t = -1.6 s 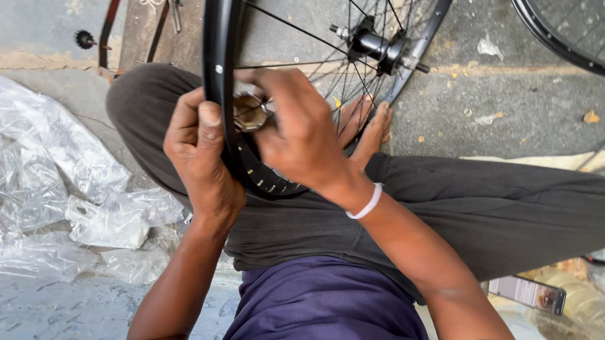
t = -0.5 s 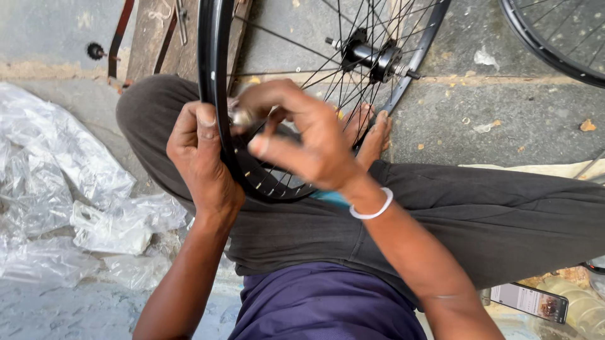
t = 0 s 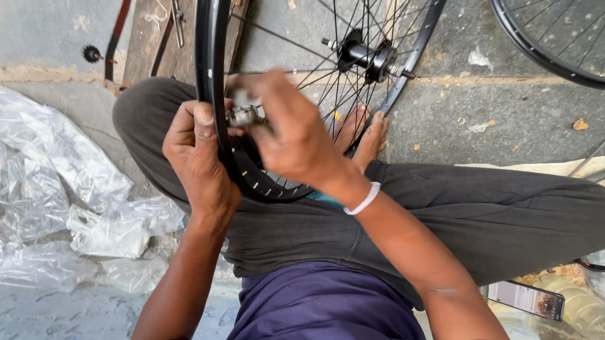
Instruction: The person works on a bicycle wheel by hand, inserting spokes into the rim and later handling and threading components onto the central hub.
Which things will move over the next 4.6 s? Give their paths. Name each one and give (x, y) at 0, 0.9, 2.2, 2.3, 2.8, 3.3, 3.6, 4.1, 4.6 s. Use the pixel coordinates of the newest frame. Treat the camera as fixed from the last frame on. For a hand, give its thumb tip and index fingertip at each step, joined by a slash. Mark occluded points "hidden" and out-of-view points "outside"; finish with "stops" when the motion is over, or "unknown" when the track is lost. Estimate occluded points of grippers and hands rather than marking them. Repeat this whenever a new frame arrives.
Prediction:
black spoked bicycle wheel: (354, 55) (359, 63) (358, 57) (357, 57) (358, 54) (354, 54) (355, 58) (333, 49) (319, 44)
round metal spoke wrench: (244, 116) (248, 112) (227, 120) (224, 118) (225, 110) (231, 106) (302, 98) (234, 125) (247, 124)
left hand: (203, 112)/(219, 118) (218, 110)/(239, 114) (185, 117)/(207, 114) (183, 116)/(202, 116) (193, 111)/(208, 117) (184, 93)/(203, 90) (207, 73)/(232, 70) (208, 120)/(221, 116) (205, 122)/(221, 116)
right hand: (248, 111)/(231, 84) (250, 127)/(256, 113) (230, 132)/(226, 100) (230, 125)/(233, 102) (230, 132)/(224, 95) (226, 125)/(229, 104) (297, 121)/(318, 92) (245, 138)/(245, 120) (247, 136)/(244, 86)

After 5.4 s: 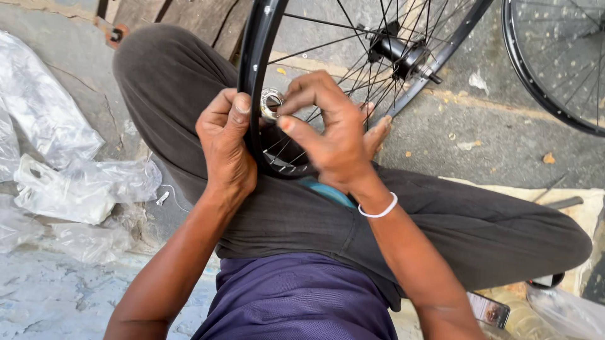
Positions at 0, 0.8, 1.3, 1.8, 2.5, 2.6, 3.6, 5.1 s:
black spoked bicycle wheel: (388, 47) (397, 56) (397, 58) (399, 60) (400, 50) stops
round metal spoke wrench: (270, 103) (309, 92) (268, 78) (271, 84) (282, 98) stops
left hand: (240, 99)/(250, 102) (243, 79)/(238, 42) (231, 73)/(240, 75) (240, 75)/(247, 79) (246, 95)/(251, 108) (244, 94)/(248, 97) (245, 90)/(250, 96) (248, 93)/(256, 95)
right hand: (281, 123)/(286, 109) (303, 114)/(313, 93) (282, 96)/(274, 77) (264, 109)/(273, 80) (289, 127)/(286, 85) (292, 117)/(284, 95) (284, 134)/(280, 85) (293, 100)/(287, 61)

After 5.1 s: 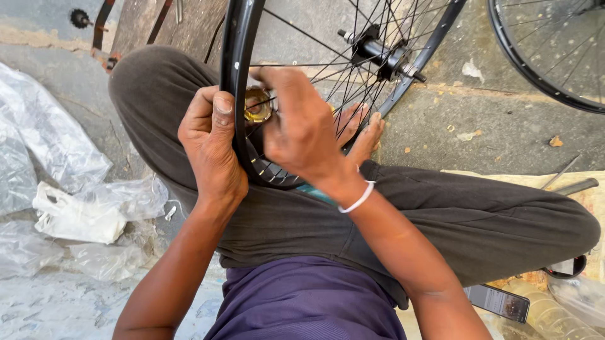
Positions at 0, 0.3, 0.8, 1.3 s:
right hand: (271, 105)/(258, 68) (270, 102)/(260, 75) (260, 134)/(254, 108) (263, 139)/(269, 88)

